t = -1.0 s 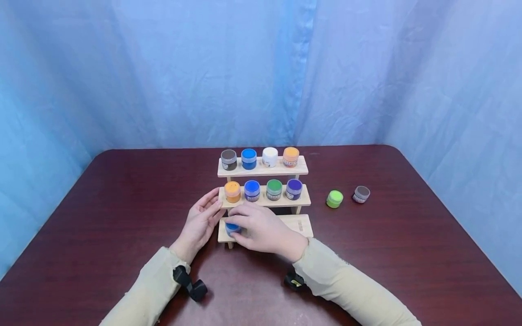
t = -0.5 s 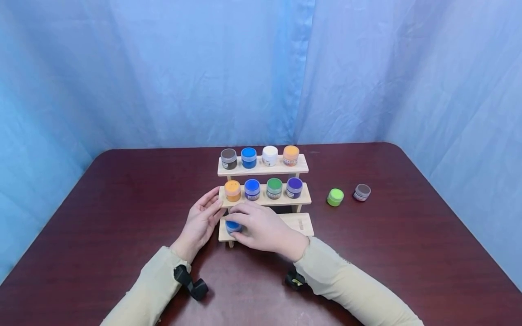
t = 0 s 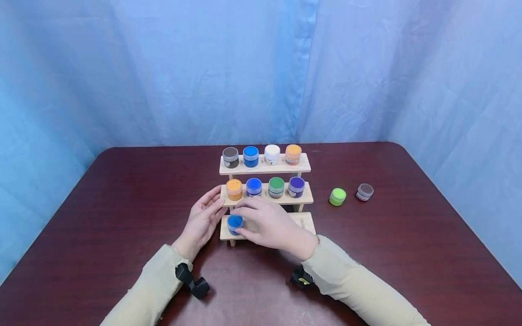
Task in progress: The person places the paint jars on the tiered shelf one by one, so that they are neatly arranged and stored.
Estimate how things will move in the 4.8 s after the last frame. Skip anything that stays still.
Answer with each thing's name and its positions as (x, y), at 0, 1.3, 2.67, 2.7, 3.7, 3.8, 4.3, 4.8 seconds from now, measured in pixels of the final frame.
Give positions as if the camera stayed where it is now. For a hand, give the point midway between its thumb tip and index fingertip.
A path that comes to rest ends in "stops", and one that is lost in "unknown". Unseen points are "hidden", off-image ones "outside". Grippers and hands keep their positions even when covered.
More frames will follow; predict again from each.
right hand: (238, 222) (296, 210) (335, 185) (336, 185) (336, 191) (336, 192) (338, 194) (338, 195)

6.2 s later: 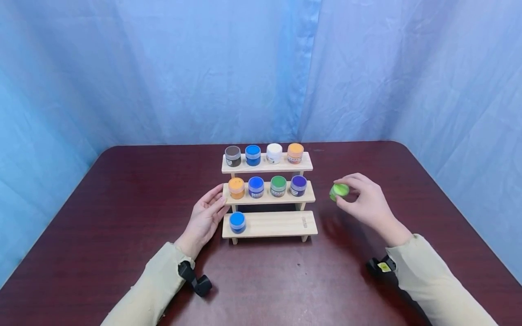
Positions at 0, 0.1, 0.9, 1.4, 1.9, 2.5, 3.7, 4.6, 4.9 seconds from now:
lime green paint jar: (339, 192) (339, 192) (324, 201) (309, 204) (298, 206) (278, 206) (260, 221) stops
right hand: (339, 191) (339, 191) (325, 201) (310, 204) (299, 205) (278, 207) (261, 220) (261, 218) (274, 213)

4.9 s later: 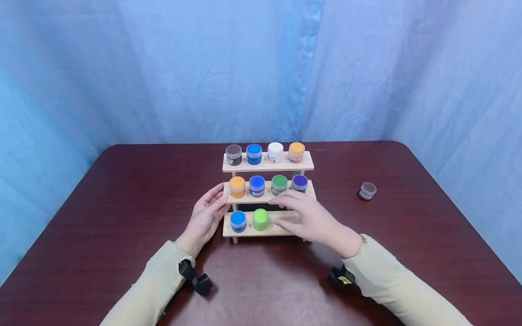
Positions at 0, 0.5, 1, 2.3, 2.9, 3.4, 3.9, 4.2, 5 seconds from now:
right hand: (275, 212) (296, 215) (323, 211) (370, 185) (367, 184) (364, 187) stops

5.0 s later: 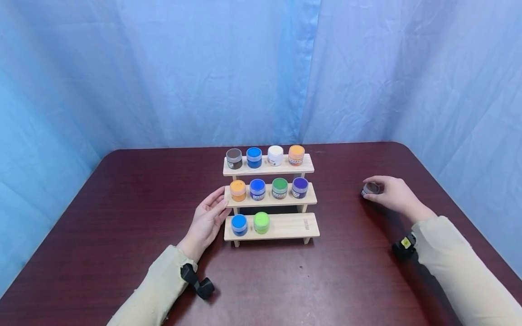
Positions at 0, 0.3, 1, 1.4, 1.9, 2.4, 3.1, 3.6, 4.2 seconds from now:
dark brown paint jar: (371, 189) (369, 186) (359, 180) (349, 175) (325, 188) (297, 203) (286, 222) stops
right hand: (366, 189) (365, 187) (355, 179) (345, 176) (321, 189) (295, 205) (284, 222) stops

